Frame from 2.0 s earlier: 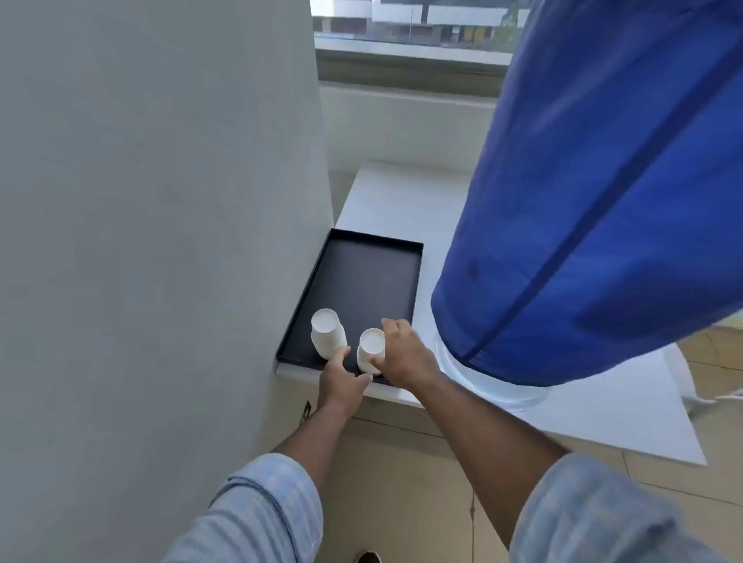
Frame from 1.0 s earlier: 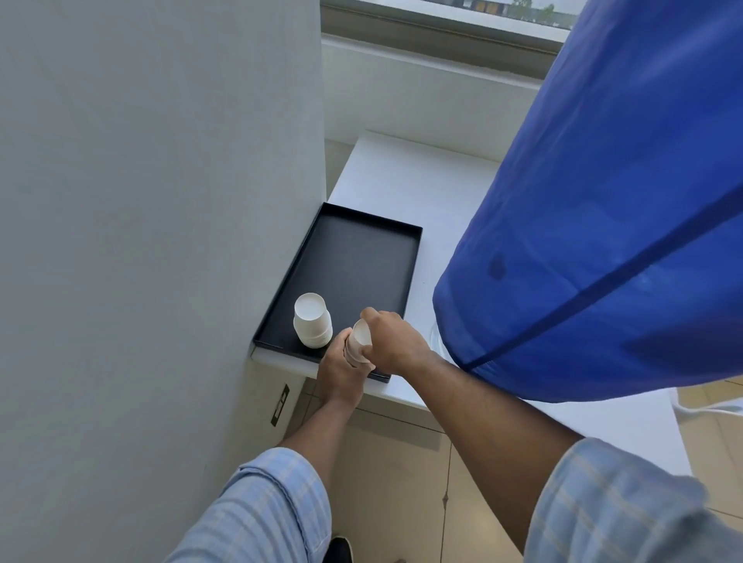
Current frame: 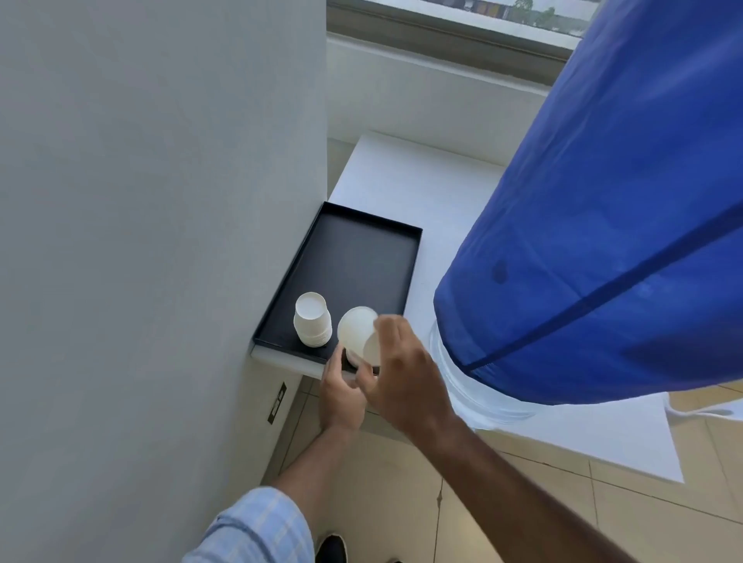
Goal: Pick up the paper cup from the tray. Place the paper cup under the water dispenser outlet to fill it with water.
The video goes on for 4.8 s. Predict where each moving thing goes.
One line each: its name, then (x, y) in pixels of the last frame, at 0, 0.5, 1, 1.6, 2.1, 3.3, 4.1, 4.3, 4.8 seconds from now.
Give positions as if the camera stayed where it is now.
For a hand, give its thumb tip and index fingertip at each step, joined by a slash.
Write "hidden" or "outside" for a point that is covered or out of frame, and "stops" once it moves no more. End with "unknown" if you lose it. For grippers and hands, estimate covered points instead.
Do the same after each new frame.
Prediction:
white paper cup: (361, 333) (405, 411) (445, 471) (480, 462) (479, 455) (473, 456) stops
left hand: (368, 368)/(357, 356) (394, 418)/(391, 412) (467, 501)/(436, 428) (483, 478)/(494, 443) (499, 458)/(496, 451) (494, 446)/(491, 443) stops
right hand: (365, 361)/(378, 333) (388, 441)/(425, 409) (422, 497)/(451, 450) (464, 477)/(486, 459) (465, 468)/(485, 446) (456, 464)/(480, 448) stops

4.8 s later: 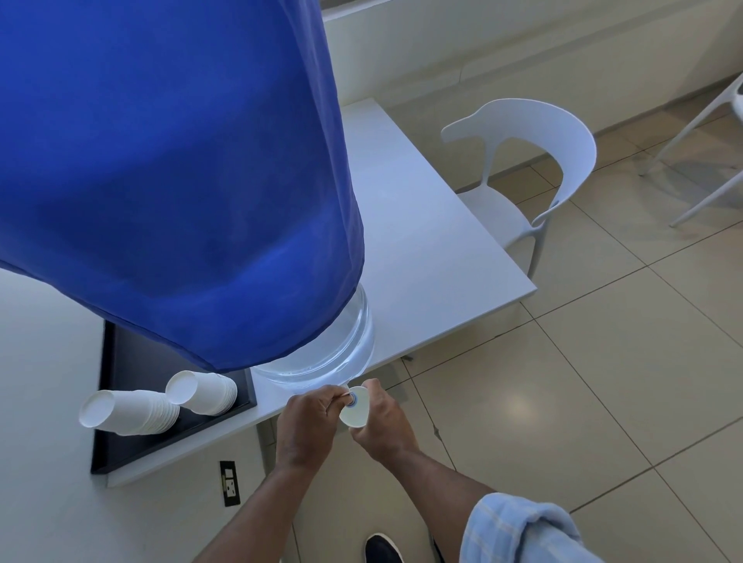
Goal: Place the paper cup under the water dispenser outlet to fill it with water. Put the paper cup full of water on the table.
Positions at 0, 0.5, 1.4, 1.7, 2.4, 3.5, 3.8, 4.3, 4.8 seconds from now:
white paper cup: (356, 407) (356, 410) (357, 409) (358, 410) (364, 411) (428, 322) (424, 305) (410, 298) (412, 304)
left hand: (348, 395)/(349, 395) (347, 395)/(349, 394) (347, 394)/(348, 396) (348, 396)/(348, 397) (353, 419)/(349, 392) (359, 417)/(347, 392) stops
right hand: (347, 424)/(357, 395) (345, 428)/(358, 396) (348, 426)/(360, 395) (348, 427)/(359, 395) (352, 426)/(366, 401) (415, 339)/(437, 311) (412, 321)/(434, 293) (400, 315)/(419, 286) (404, 322)/(422, 288)

